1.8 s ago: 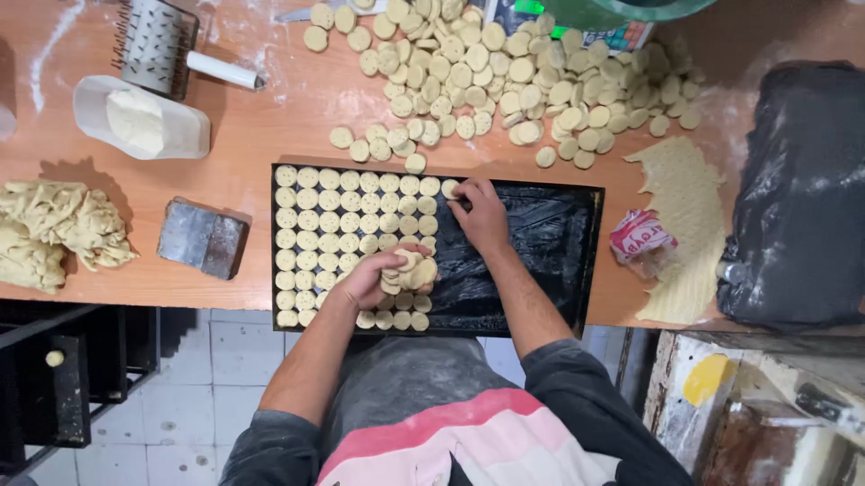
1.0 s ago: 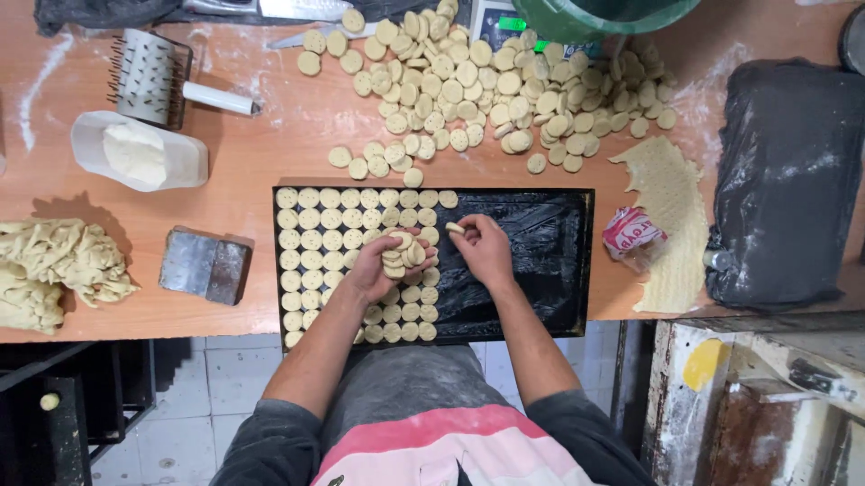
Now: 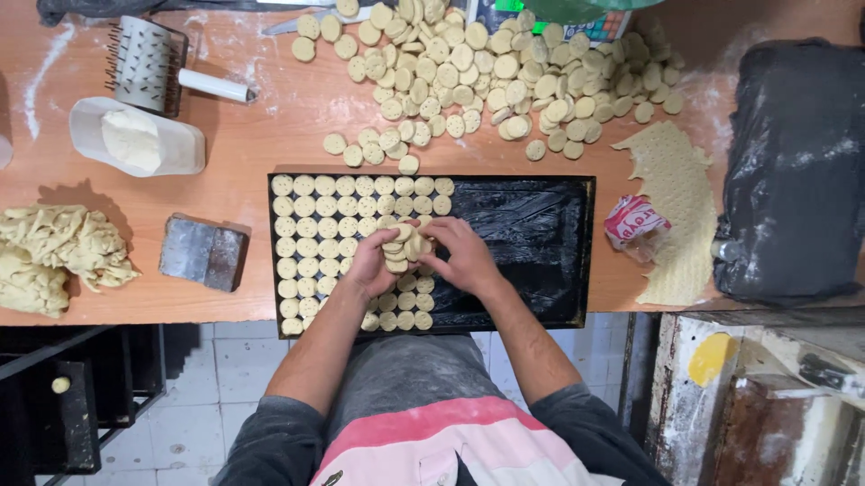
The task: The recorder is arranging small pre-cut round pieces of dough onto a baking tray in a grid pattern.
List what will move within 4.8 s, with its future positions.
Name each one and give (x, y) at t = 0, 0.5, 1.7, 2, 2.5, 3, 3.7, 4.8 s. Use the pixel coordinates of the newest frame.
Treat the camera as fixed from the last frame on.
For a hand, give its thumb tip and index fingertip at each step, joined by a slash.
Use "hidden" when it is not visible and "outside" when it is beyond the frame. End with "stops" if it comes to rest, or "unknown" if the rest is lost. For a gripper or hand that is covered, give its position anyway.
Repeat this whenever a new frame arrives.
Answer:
handful of dough rounds: (404, 247) (389, 260) (403, 266) (405, 267) (401, 265) (401, 278) (397, 311) (392, 342)
left hand: (395, 230)/(414, 220) (389, 246)/(403, 235) (407, 257)/(422, 251) (405, 257)/(416, 252) (407, 248)/(415, 249) (406, 262)/(417, 257) (400, 294)/(409, 289) (404, 334)/(406, 328)
right hand: (418, 258)/(423, 235) (449, 232)/(455, 221) (444, 258)/(448, 241) (448, 251)/(450, 240) (456, 265)/(457, 258) (443, 271)/(447, 256) (449, 294)/(458, 282) (439, 329)/(443, 314)

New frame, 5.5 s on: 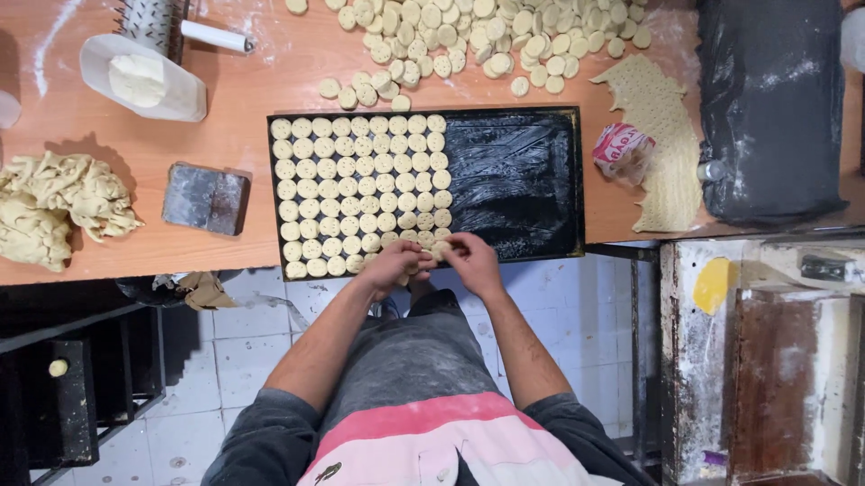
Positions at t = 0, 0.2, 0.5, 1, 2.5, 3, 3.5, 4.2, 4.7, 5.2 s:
handful of dough rounds: (407, 270) (402, 271) (400, 272) (429, 229) hidden hidden hidden hidden hidden hidden
large handful of dough rounds: hidden hidden hidden hidden hidden (384, 63) (391, 74) (322, 50) (323, 61) (316, 45)
round dough piece: hidden hidden hidden (442, 220) (452, 115) stops
round dough piece: hidden hidden hidden hidden (470, 37) hidden hidden outside stops
left hand: (419, 261)/(420, 249) (411, 262)/(414, 251) (410, 263)/(416, 256) (411, 182)/(431, 203) (408, 131)/(406, 123) (375, 91)/(360, 53) (376, 84)/(376, 65) (310, 24)/(327, 17) (307, 36)/(325, 32) (284, 22)/(309, 20)
right hand: (440, 253)/(447, 241) (450, 259)/(455, 248) (454, 260)/(458, 251) (436, 224)/(439, 210) (460, 124)/(467, 111) (421, 72)/(399, 44) (402, 89)/(393, 59) outside (358, 47)/(345, 18) (364, 55)/(355, 37)

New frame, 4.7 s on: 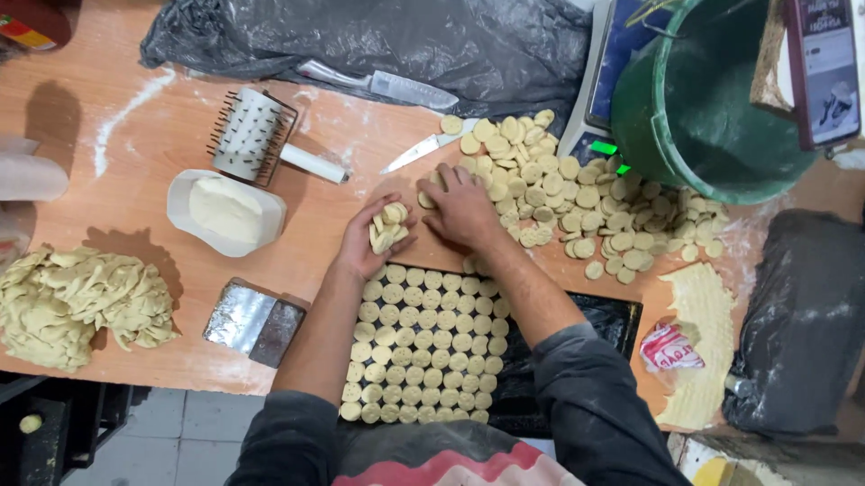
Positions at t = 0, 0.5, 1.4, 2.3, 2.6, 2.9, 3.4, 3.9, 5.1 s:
large handful of dough rounds: (388, 228) (386, 219) (396, 238) (409, 234) (402, 241) (409, 247) (389, 255) (383, 253) (459, 337)
left hand: (378, 202)/(395, 194) (360, 195)/(383, 186) (378, 214)/(399, 204) (391, 209)/(411, 199) (391, 208)/(415, 200) (388, 212)/(420, 203) (364, 223)/(395, 215) (360, 223)/(389, 214) (438, 302)/(473, 302)
right hand: (426, 219)/(420, 185) (432, 231)/(426, 208) (465, 242)/(456, 195) (468, 228)/(459, 209) (414, 278)/(388, 255) (462, 217)/(470, 196) (433, 236)/(441, 209) (444, 190)/(458, 173) (522, 348)/(517, 315)

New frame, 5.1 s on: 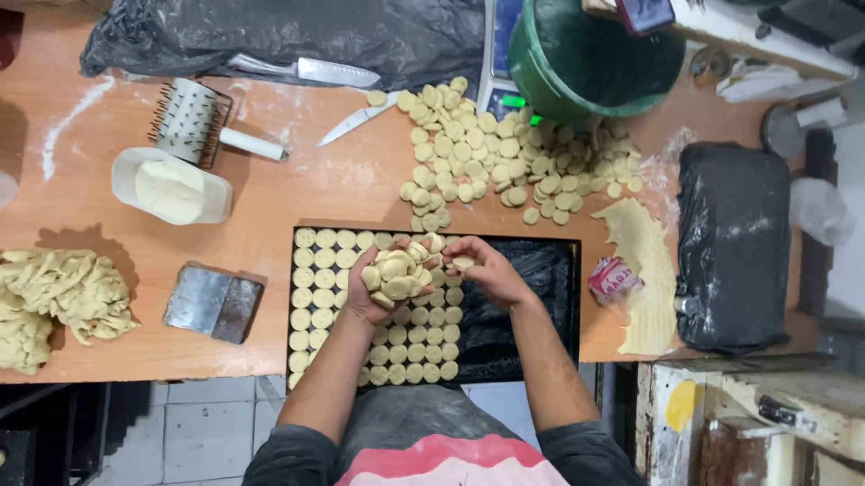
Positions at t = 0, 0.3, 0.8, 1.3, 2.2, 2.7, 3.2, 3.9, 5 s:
large handful of dough rounds: (400, 271) (390, 308) (383, 346) (372, 335) (423, 356) (429, 348) (439, 363) (427, 354) (425, 347)
round dough piece: (462, 262) (472, 291) (451, 272) stops
round dough piece: hidden hidden hidden (419, 253) (452, 300) (461, 291) (449, 294) stops
round dough piece: hidden hidden hidden hidden hidden hidden (431, 332) (456, 316) (444, 306)
left hand: (376, 242)/(407, 236) (369, 273)/(398, 261) (361, 320)/(392, 303) (348, 308)/(379, 294) (405, 323)/(436, 310) (415, 316)/(441, 301) (431, 327)/(456, 328) (416, 324)/(438, 315) (416, 316)/(437, 304)
right hand: (463, 276)/(454, 248) (475, 299)/(478, 288) (456, 279)/(464, 274) (420, 265)/(430, 255) (469, 322)/(478, 305) (476, 314)/(477, 298) (450, 352)/(454, 344) (472, 328)/(480, 318) (475, 347)/(478, 336)

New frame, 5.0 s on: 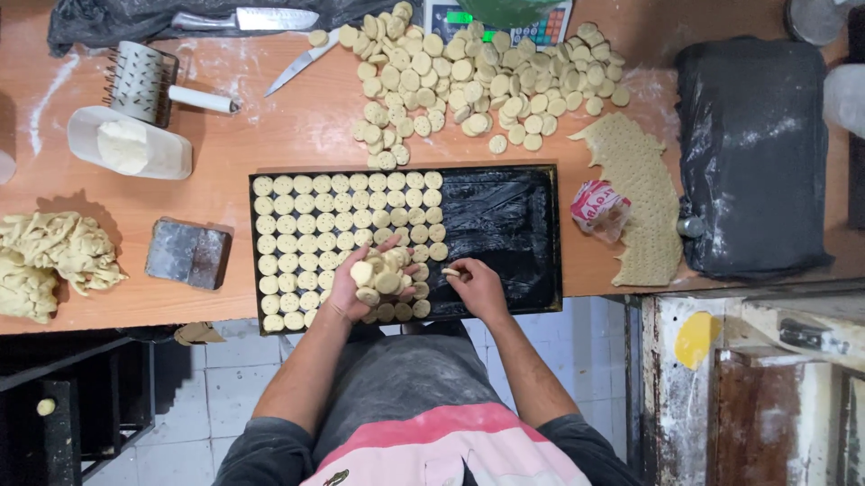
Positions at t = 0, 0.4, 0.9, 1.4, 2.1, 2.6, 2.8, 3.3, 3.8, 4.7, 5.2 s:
large handful of dough rounds: (383, 274) (381, 275) (380, 281) (371, 307) (336, 320) (345, 323) (348, 327) (354, 332) (375, 313) (377, 239) (399, 235)
round dough piece: (451, 273) (433, 269) (430, 270) stops
round dough piece: hidden hidden (391, 285) (430, 282) (428, 289) stops
round dough piece: hidden hidden hidden (441, 276) (437, 285) (430, 312) stops
round dough piece: hidden hidden hidden hidden hidden hidden hidden hidden (403, 293) (430, 172) (436, 163)
left hand: (368, 241)/(396, 232) (367, 245)/(396, 236) (365, 249)/(394, 241) (355, 273)/(388, 265) (318, 294)/(351, 282) (328, 294)/(361, 283) (332, 296)/(365, 287) (338, 300)/(371, 291) (354, 280)/(389, 275) (357, 204)/(389, 203) (390, 186)/(427, 201)
right hand: (447, 280)/(451, 269) (432, 280)/(441, 267) (382, 298)/(388, 279) (434, 284)/(440, 279) (427, 299)/(440, 291) (432, 329)/(430, 319) (428, 323)/(430, 314) (427, 315)/(431, 295) (398, 302)/(403, 285) (431, 180)/(432, 171) (399, 205)/(398, 202)

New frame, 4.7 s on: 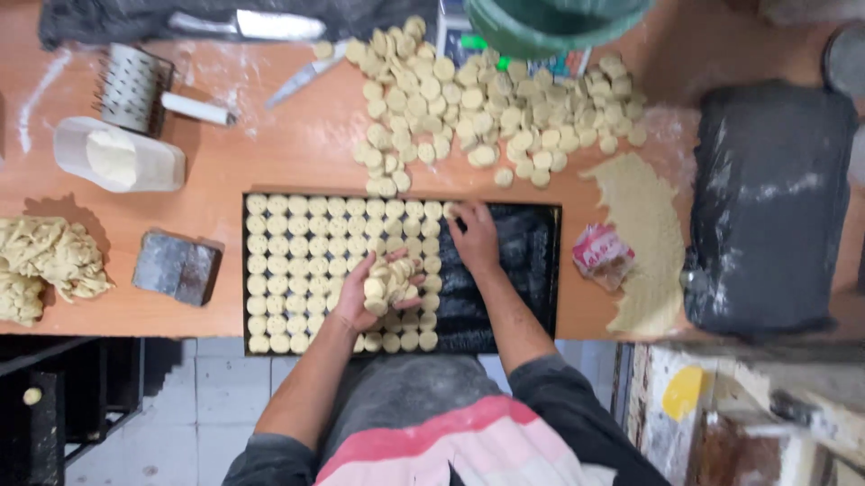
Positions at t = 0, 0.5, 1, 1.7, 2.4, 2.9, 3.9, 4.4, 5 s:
large handful of dough rounds: (391, 283) (413, 281) (402, 277) (411, 289) (380, 286) (395, 286) (401, 290) (404, 293) (409, 289)
round dough piece: hidden hidden hidden hidden (418, 253) (460, 249) (451, 246) stops
left hand: (374, 248)/(406, 245) (409, 232)/(444, 247) (397, 245)/(425, 242) (404, 241)/(444, 263) (368, 255)/(401, 243) (393, 254)/(411, 255) (402, 268)/(418, 256) (405, 272)/(422, 261) (407, 265)/(425, 253)
right hand: (450, 218)/(452, 209) (417, 250)/(416, 245) (457, 246)/(473, 220) (415, 271)/(414, 258) (419, 260)/(422, 248) (458, 257)/(465, 245) (457, 272)/(466, 264) (445, 274)/(456, 261) (452, 281)/(464, 259)

